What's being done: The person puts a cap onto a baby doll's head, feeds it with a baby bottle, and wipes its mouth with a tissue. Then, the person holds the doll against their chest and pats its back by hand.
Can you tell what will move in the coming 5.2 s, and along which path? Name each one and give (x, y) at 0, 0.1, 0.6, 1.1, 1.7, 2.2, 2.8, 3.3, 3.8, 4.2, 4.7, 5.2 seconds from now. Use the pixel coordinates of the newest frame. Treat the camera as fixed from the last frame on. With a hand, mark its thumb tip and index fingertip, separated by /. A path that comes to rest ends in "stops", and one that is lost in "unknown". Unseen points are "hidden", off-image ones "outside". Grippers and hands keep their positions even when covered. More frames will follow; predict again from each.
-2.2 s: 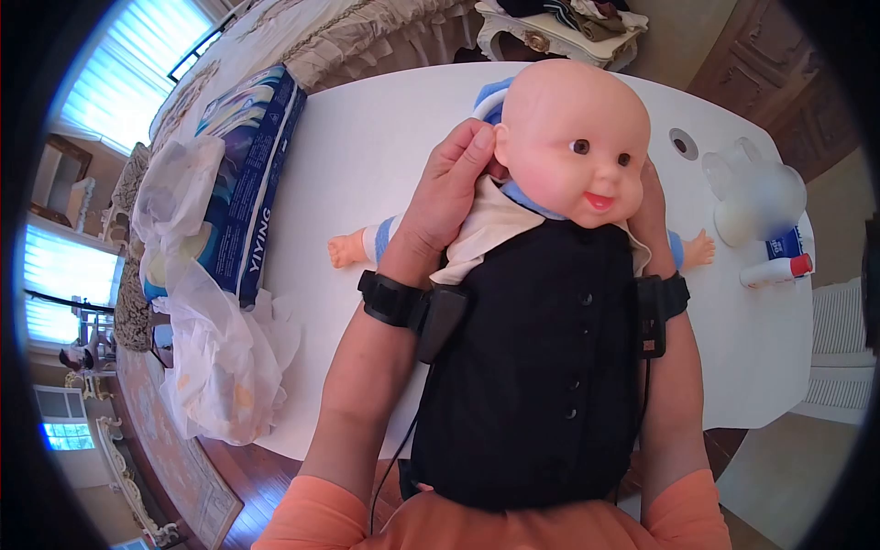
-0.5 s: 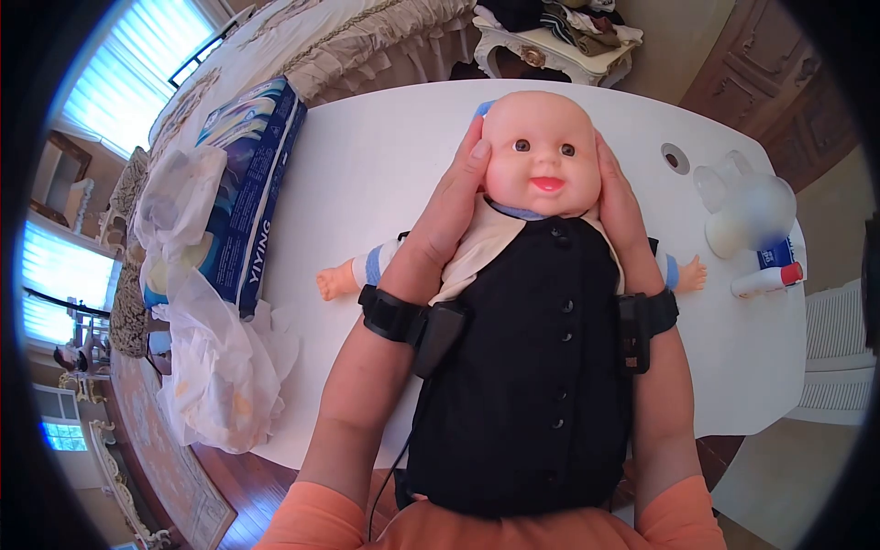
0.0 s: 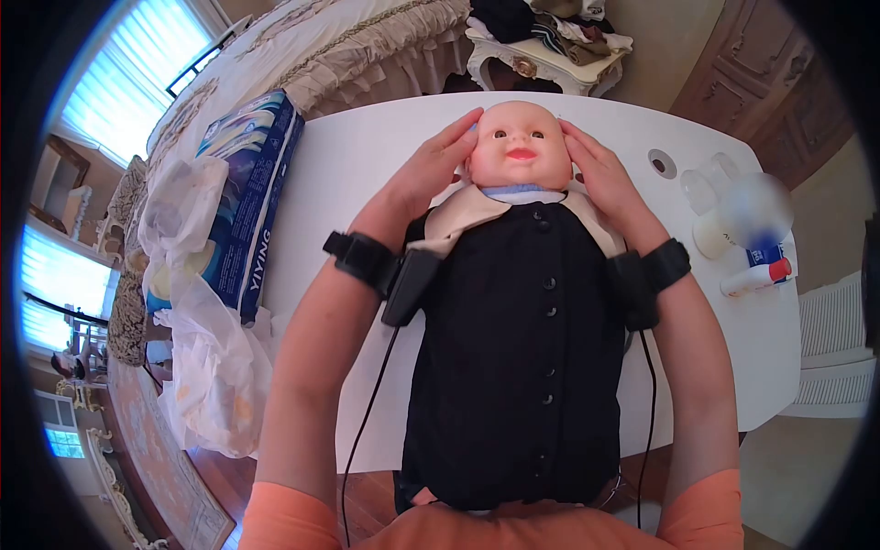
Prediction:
baby doll in black outfit: (520, 289) (518, 288) (517, 287) (518, 294) (517, 298) (517, 304) (512, 313) (515, 314) (515, 307) (509, 314) stops
left hand: (477, 128)/(482, 114) (480, 115)/(490, 113) (520, 100)/(520, 120) (492, 112)/(507, 119) (500, 119)/(510, 127) (463, 145)/(484, 154) (492, 193)/(478, 205) (467, 170)/(476, 190) (457, 169)/(475, 185) (450, 177)/(456, 187) (451, 196)/(461, 190) (498, 227)/(467, 195)
right hand: (568, 139)/(557, 123) (563, 123)/(550, 119) (524, 100)/(523, 118) (552, 114)/(534, 124) (523, 127)/(530, 133) (569, 145)/(548, 144) (542, 191)/(565, 178) (575, 180)/(573, 194) (570, 175)/(554, 194) (582, 180)/(554, 183) (583, 200)/(563, 194) (556, 214)/(564, 194)

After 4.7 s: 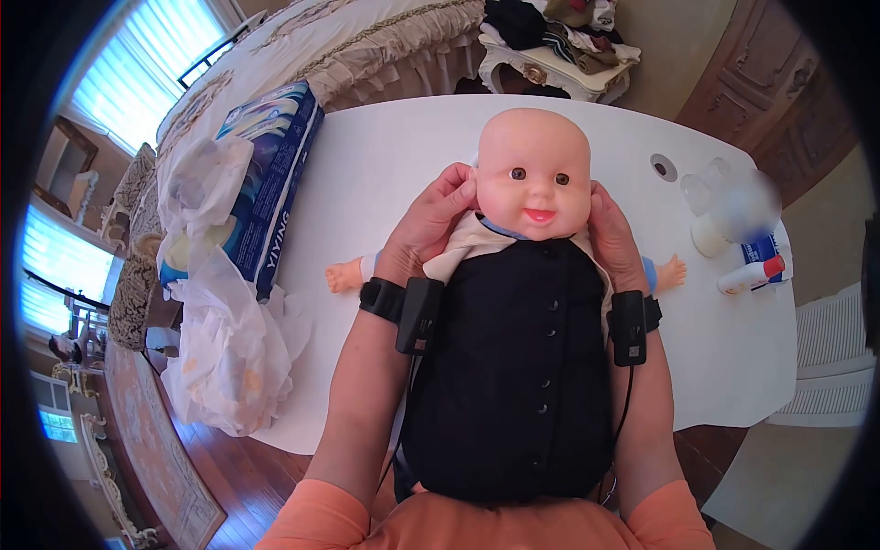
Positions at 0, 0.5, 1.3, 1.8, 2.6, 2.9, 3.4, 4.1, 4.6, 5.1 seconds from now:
baby doll in black outfit: (520, 301) (522, 298) (523, 299) (523, 296) (522, 297) (522, 297) (521, 295) (519, 296) (520, 296) (520, 278)
left hand: (471, 182)/(480, 179) (513, 212)/(484, 184) (512, 203)/(476, 191) (498, 177)/(475, 188) (522, 189)/(479, 173) (513, 192)/(480, 168) (485, 186)/(477, 172) (474, 185)/(484, 195) (493, 202)/(486, 198) (472, 159)/(467, 147)
right hand: (590, 191)/(572, 187) (566, 203)/(572, 187) (545, 205)/(568, 175) (561, 185)/(567, 169) (532, 195)/(563, 175) (539, 191)/(566, 172) (579, 180)/(569, 171) (571, 201)/(560, 202) (556, 210)/(550, 207) (575, 154)/(575, 142)

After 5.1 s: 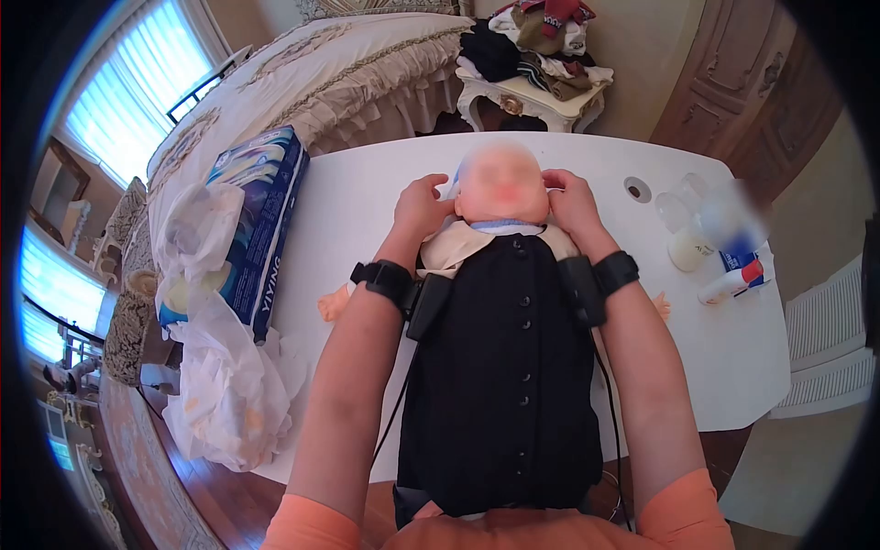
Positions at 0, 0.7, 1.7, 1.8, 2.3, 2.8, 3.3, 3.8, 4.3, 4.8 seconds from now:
blue and white baby cap: (459, 172) (494, 134) (493, 146) (492, 145) (494, 149) stops
left hand: (451, 200)/(446, 189) (454, 166)/(456, 159) (455, 158)/(459, 157) (452, 162)/(456, 159) (454, 176)/(453, 167) (454, 181)/(451, 169) (442, 183)/(444, 175) (432, 184)/(434, 177) (431, 273)/(431, 256) (435, 405)/(420, 376)
right hand: (549, 187)/(549, 174) (556, 170)/(550, 164) (538, 164)/(534, 158) (539, 170)/(534, 160) (543, 174)/(540, 167) (544, 179)/(542, 167) (548, 176)/(543, 168) (562, 175)/(555, 169) (581, 268)/(578, 252) (581, 353)/(584, 330)

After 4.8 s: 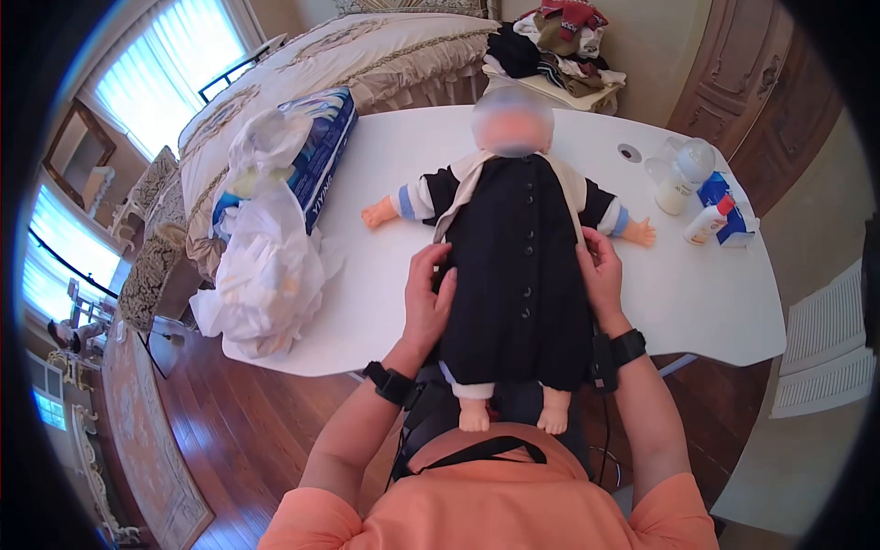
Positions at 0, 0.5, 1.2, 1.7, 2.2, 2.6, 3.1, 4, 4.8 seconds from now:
baby doll in black outfit: (513, 242) (512, 242) (509, 254) (532, 252) (532, 227) (583, 190) stops
baby bottle with milk: (682, 179) (682, 179) (682, 179) (682, 179) (682, 179) (682, 179) (684, 176) (650, 169) (648, 158)
clear bottle lid: (694, 158) (694, 158) (694, 158) (694, 158) (694, 158) (694, 158) (695, 156) (654, 156) (650, 148)
left hand: (457, 273)/(447, 245) (472, 205)/(468, 205) (442, 306)/(447, 286) (562, 412)/(593, 366) (393, 222)/(405, 220) (396, 223)/(413, 217) (391, 236)/(400, 238) (646, 190)/(620, 143) (656, 199)/(635, 161)
right hand: (578, 246)/(580, 230) (581, 245)/(582, 242) (545, 287)/(552, 269) (618, 250)/(589, 218) (591, 225)/(567, 206) (629, 192)/(636, 172) (674, 156)/(717, 155) (661, 166)/(687, 150) (636, 147)/(655, 124)

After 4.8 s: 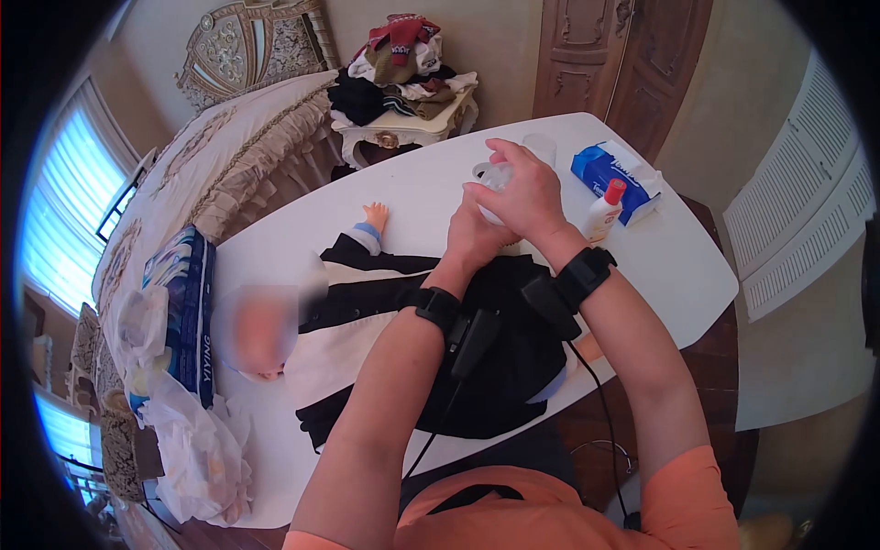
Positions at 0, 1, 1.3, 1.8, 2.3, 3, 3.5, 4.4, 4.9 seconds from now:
baby bottle with milk: (492, 197) (508, 214) (508, 214) (493, 198) (499, 206) (501, 206) (502, 211) (501, 219) (501, 219)
clear bottle lid: (496, 175) (508, 181) (508, 181) (493, 180) (563, 98) (526, 144) (533, 152) stops
left hand: (525, 231)/(488, 192) (478, 209)/(456, 184) (458, 183)/(460, 183) (525, 235)/(503, 179) (520, 229)/(489, 192) (527, 233)/(488, 190) (526, 239)/(489, 182) (482, 271)/(464, 229) (476, 334)/(477, 298)
right hand: (475, 187)/(491, 145) (422, 209)/(413, 202) (518, 133)/(518, 134) (483, 204)/(490, 156) (534, 97)/(557, 84) (513, 157)/(532, 129) (528, 157)/(544, 130) (584, 251)/(593, 250) (583, 244)/(587, 230)

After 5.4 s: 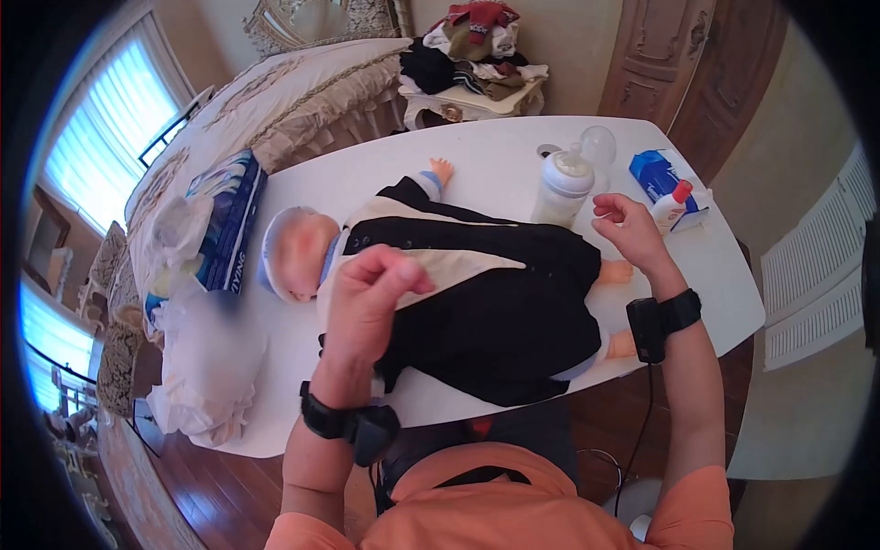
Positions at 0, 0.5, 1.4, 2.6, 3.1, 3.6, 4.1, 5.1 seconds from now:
baby doll in black outfit: (447, 286) (447, 286) (432, 276) (440, 286) (431, 285) (425, 284) hidden hidden
baby bottle with milk: (561, 194) (561, 194) (561, 194) (554, 188) (526, 157) (452, 191) (431, 217) (406, 235)
left hand: (413, 264)/(418, 277) (262, 305)/(269, 298) (306, 231)/(336, 218) (296, 257)/(324, 236) (293, 257)/(315, 232) (286, 255)/(308, 226) unknown
right hand: (595, 217)/(599, 203) (604, 177)/(622, 156) (411, 298)/(412, 242) (537, 220)/(552, 183) (530, 189)/(536, 157) (484, 244)/(467, 191) (482, 251)/(481, 181) (468, 225)/(453, 190)

